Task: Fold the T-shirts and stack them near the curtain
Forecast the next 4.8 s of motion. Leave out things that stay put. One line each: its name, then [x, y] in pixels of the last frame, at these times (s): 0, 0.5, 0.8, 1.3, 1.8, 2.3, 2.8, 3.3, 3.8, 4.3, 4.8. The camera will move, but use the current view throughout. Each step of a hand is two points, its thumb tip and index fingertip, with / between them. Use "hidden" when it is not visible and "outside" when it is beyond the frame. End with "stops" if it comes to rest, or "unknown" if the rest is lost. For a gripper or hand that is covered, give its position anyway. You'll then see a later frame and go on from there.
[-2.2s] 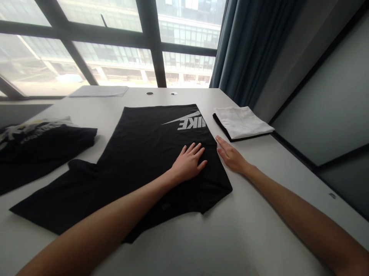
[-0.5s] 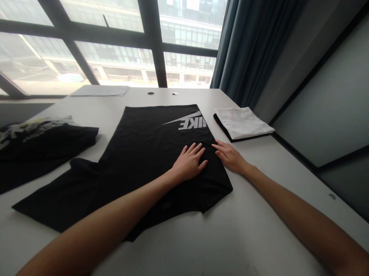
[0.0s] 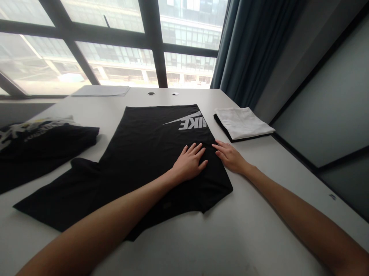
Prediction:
black Nike T-shirt: [160, 156] [160, 156] [160, 156] [160, 156] [160, 156] [160, 156] [160, 156] [160, 156] [157, 161] [163, 159] [170, 157]

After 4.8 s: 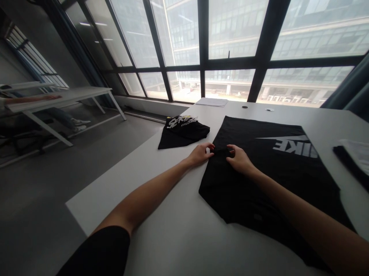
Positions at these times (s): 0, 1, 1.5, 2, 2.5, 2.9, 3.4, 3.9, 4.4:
left hand: [214, 154]/[216, 148] [206, 185]/[210, 180] [210, 154]/[215, 150] [213, 150]/[215, 146] [218, 159]/[224, 153] [216, 158]/[220, 151] [220, 160]/[223, 150] [224, 167]/[228, 157] [226, 172]/[227, 158]
right hand: [228, 157]/[226, 145] [218, 173]/[215, 163] [219, 175]/[216, 165] [218, 175]/[215, 165] [219, 173]/[215, 165] [225, 169]/[222, 162] [226, 168]/[222, 160] [229, 170]/[223, 161] [230, 172]/[223, 161]

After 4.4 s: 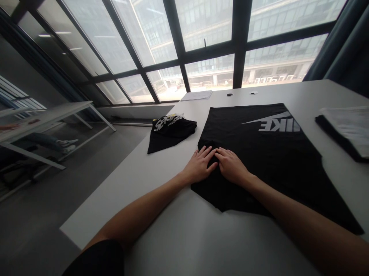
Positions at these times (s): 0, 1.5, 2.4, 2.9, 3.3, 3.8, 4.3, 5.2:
left hand: [217, 163]/[216, 149] [219, 147]/[215, 137] [217, 151]/[212, 141] [223, 153]/[218, 140] [223, 152]/[217, 141] [227, 160]/[225, 145] [229, 162]/[233, 149] [214, 169]/[220, 160]
right hand: [220, 162]/[213, 153] [324, 145]/[311, 138] [293, 162]/[287, 147] [295, 160]/[292, 143] [291, 160]/[291, 145] [311, 155]/[305, 139] [335, 150]/[318, 140] [327, 155]/[311, 151]

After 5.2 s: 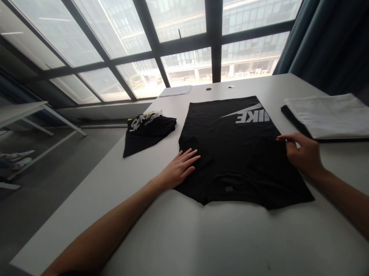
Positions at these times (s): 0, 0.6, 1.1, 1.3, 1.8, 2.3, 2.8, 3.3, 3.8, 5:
left hand: [195, 167]/[201, 156] [187, 153]/[186, 141] [184, 150]/[184, 140] [176, 148]/[175, 136] [185, 152]/[185, 143] [187, 154]/[189, 144] [187, 156]/[191, 146] [183, 150]/[184, 140] [188, 158]/[192, 144] [188, 155]/[188, 145]
right hand: [289, 141]/[278, 140] [290, 139]/[278, 137] [308, 132]/[299, 128] [299, 135]/[290, 131] [296, 137]/[287, 133] [292, 137]/[283, 135] [289, 137]/[281, 135] [289, 137]/[281, 134] [289, 137]/[282, 132] [273, 142]/[269, 132]

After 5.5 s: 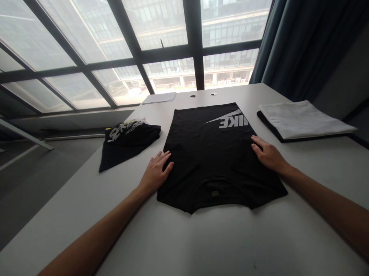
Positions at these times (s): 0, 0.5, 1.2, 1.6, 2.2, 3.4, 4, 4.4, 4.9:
black Nike T-shirt: [210, 150] [210, 150] [210, 150] [210, 150] [210, 150] [210, 150] [211, 153] [211, 162] [209, 152]
left hand: [173, 163]/[173, 154] [174, 164]/[174, 155] [174, 163]/[173, 154] [174, 164]/[174, 153] [173, 166]/[177, 153] [166, 206]/[174, 196] [164, 203]/[170, 202] [150, 203]/[151, 205] [173, 154]/[172, 157]
right hand: [252, 144]/[248, 137] [252, 144]/[248, 137] [252, 144]/[249, 137] [252, 144]/[248, 137] [252, 144]/[249, 137] [265, 189]/[255, 181] [276, 202]/[270, 204] unknown

